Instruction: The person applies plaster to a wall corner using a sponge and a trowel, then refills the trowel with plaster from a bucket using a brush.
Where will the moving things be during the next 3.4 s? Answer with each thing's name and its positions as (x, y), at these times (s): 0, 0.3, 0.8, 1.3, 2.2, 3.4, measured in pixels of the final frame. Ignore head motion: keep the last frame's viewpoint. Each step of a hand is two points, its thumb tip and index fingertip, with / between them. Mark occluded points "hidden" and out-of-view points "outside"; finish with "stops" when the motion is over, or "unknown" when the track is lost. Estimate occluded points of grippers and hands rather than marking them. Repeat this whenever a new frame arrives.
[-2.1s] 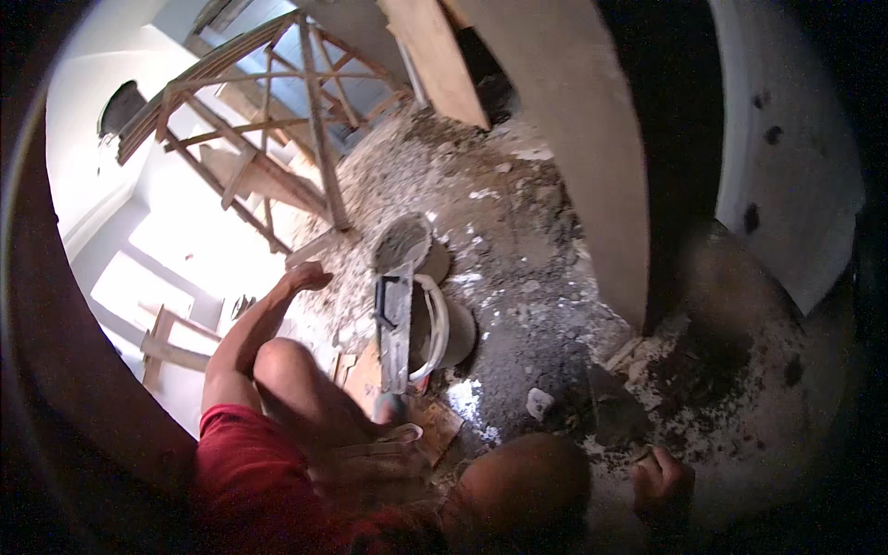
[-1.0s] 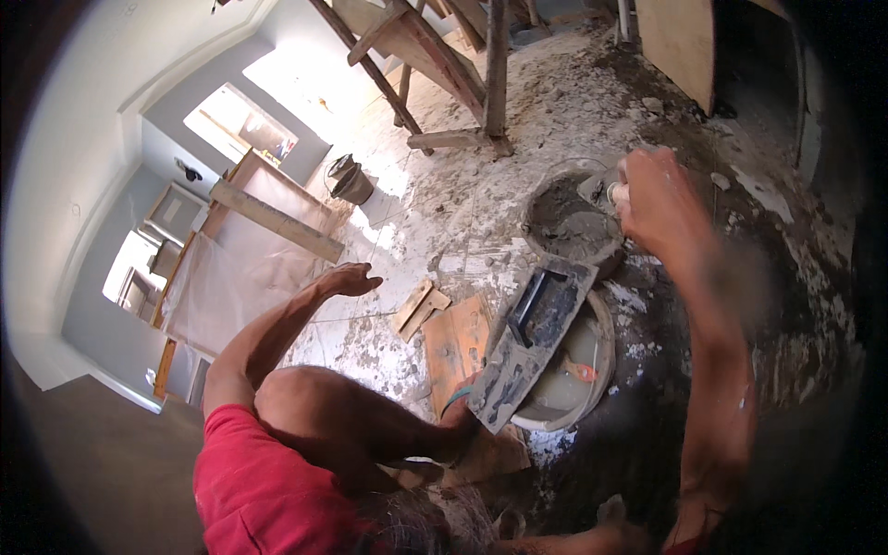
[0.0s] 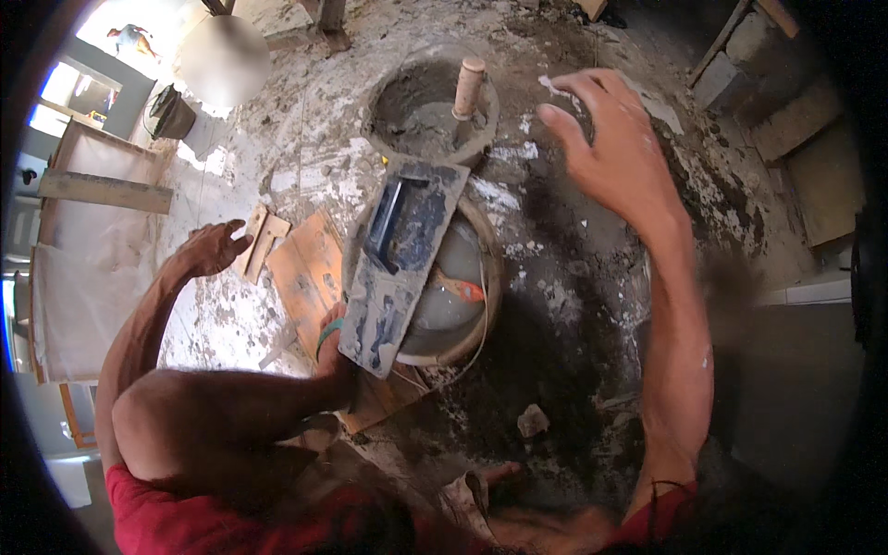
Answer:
left hand: (251, 236)/(238, 224) (239, 262)/(254, 242) (250, 258)/(250, 244) (273, 226)/(265, 221) (443, 75)/(439, 50) (444, 72)/(441, 52)
right hand: (556, 113)/(568, 82) (581, 207)/(589, 184) (564, 236)/(574, 231) (540, 263)/(551, 257) (644, 249)/(664, 238) unknown

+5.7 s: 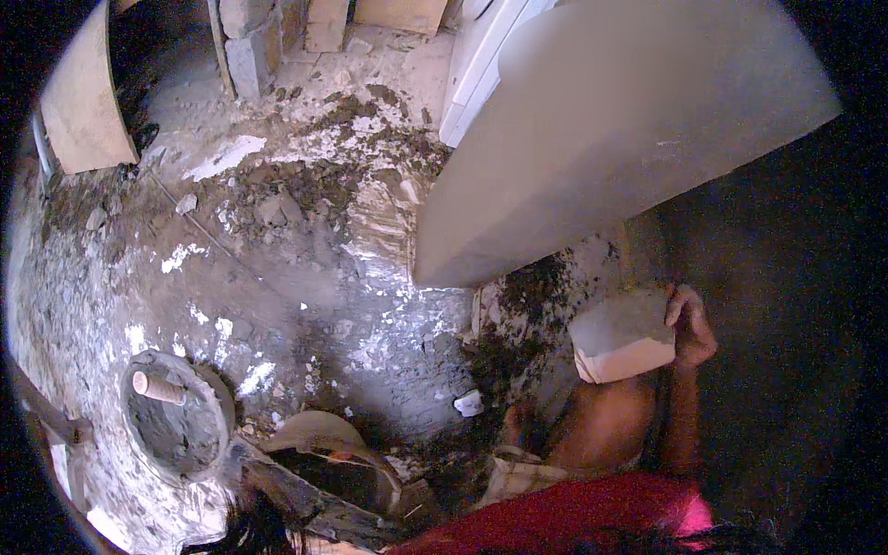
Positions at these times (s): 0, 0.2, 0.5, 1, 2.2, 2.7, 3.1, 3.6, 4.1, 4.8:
plaster-stained yellow sponge: (623, 336) (608, 334) (567, 366) (536, 390) (523, 324) (465, 205) (413, 113) (410, 105) (428, 146) (446, 221)
right hand: (695, 314)/(672, 316) (671, 305)/(652, 309) (621, 337)/(603, 342) (589, 355)/(565, 371) (558, 339)/(544, 319) (541, 225)/(540, 208) (623, 202)/(643, 173) (590, 190)/(610, 150) (555, 202)/(577, 176) (560, 247)/(572, 224)

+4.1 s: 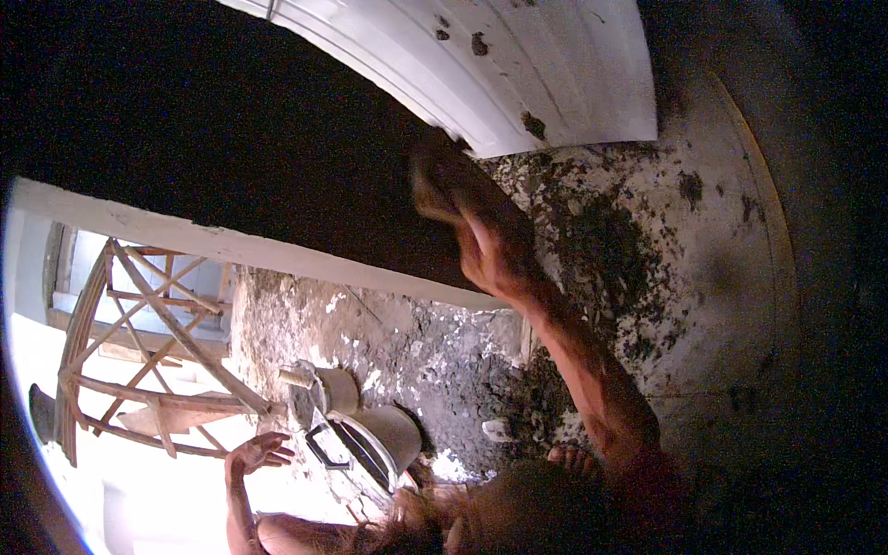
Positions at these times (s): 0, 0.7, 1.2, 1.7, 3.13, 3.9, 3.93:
plaster-stained yellow sponge: (438, 180) (471, 248) (496, 242) (457, 158) (529, 203) (499, 181) (508, 198)
left hand: (272, 448)/(288, 442) (276, 438)/(290, 433) (276, 446)/(289, 438) (289, 432)/(299, 427) (285, 436)/(296, 434) stops
right hand: (463, 217)/(450, 180) (505, 267)/(487, 238) (521, 260)/(511, 236) (486, 201)/(468, 171) (533, 247)/(527, 229) (510, 224)/(500, 192) (511, 241)/(504, 211)

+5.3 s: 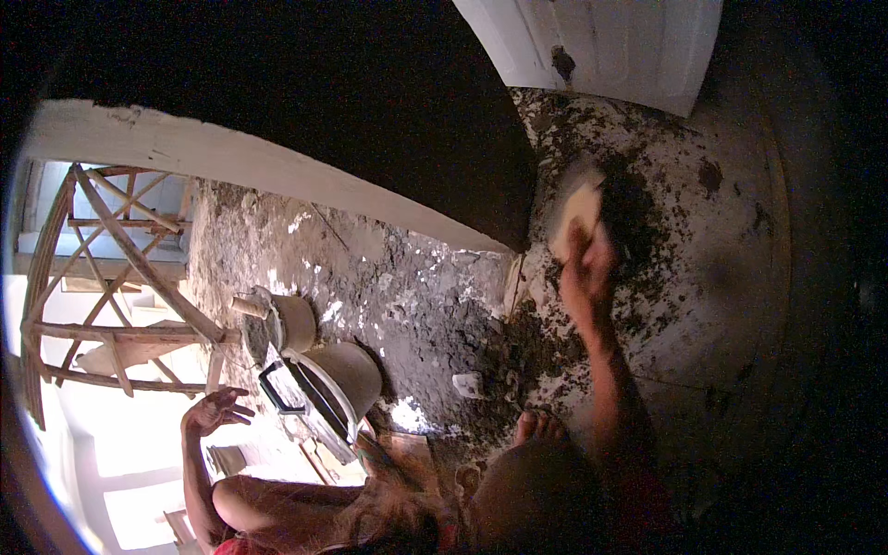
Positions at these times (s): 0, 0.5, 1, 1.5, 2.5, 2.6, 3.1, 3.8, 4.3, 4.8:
plaster-stained yellow sponge: (576, 212) (541, 142) (661, 189) (570, 226) (534, 200) (476, 147) (595, 209) (593, 159) (593, 139) (537, 198)
right hand: (562, 213)/(562, 197) (535, 149)/(544, 157) (675, 202)/(678, 189) (567, 236)/(570, 230) (512, 213)/(526, 174) (456, 169)/(474, 111) (589, 210)/(589, 196) (566, 186)/(580, 139) (601, 143)/(606, 122) (528, 210)/(544, 183)

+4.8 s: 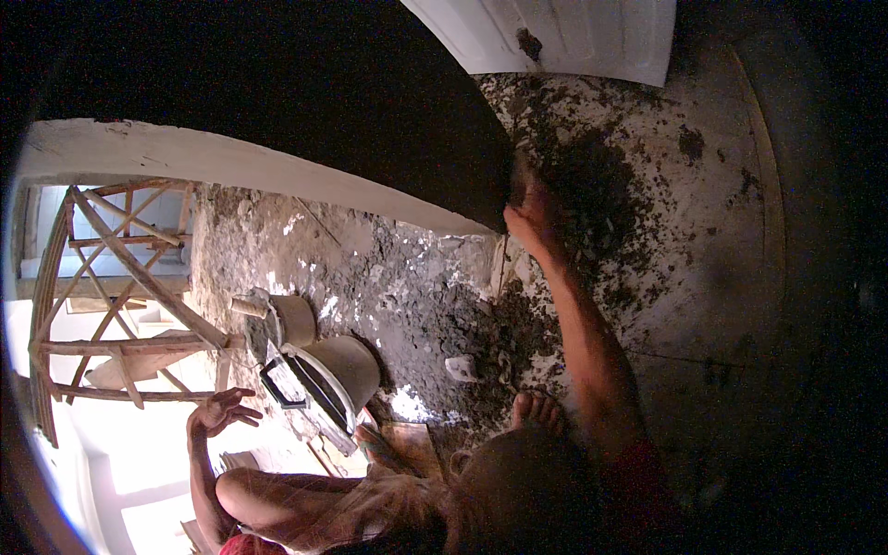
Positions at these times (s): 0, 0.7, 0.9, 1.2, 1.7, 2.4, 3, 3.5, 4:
plaster-stained yellow sponge: (519, 178) (543, 193) (495, 179) (575, 155) (586, 108) (497, 164) hidden hidden (326, 66)
left hand: (239, 398)/(253, 396) (236, 397)/(253, 397) (236, 402)/(252, 400) (239, 400)/(253, 398) (240, 396)/(255, 396) (245, 404)/(261, 404) (250, 397)/(265, 396) (248, 390)/(263, 388) (248, 378)/(263, 376)
right hand: (511, 190)/(525, 162) (542, 194)/(553, 172) (489, 189)/(504, 157) (579, 149)/(585, 137) (586, 107)/(586, 93) (499, 168)/(508, 140) unknown

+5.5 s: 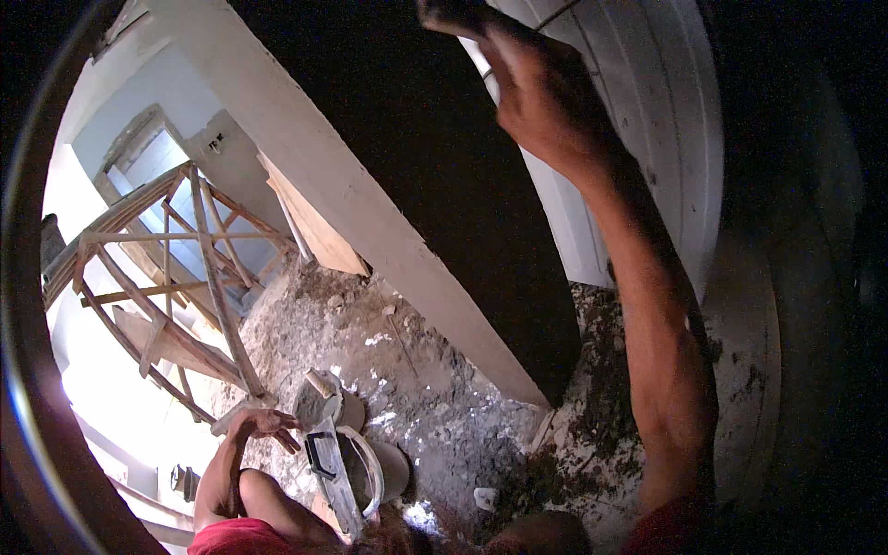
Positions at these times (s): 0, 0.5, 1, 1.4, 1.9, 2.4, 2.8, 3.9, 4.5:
plaster-stained yellow sponge: (452, 15) (568, 224) (504, 256) (524, 242) (551, 223) (546, 353) (415, 178) (486, 200) (491, 34)
right hand: (499, 81)/(492, 61) (574, 272)/(576, 242) (536, 285)/(522, 255) (366, 39)/outside (572, 263)/(554, 229) (554, 365)/(545, 343) (481, 220)/(463, 188) (530, 287)/(522, 273) (527, 102)/(526, 99)

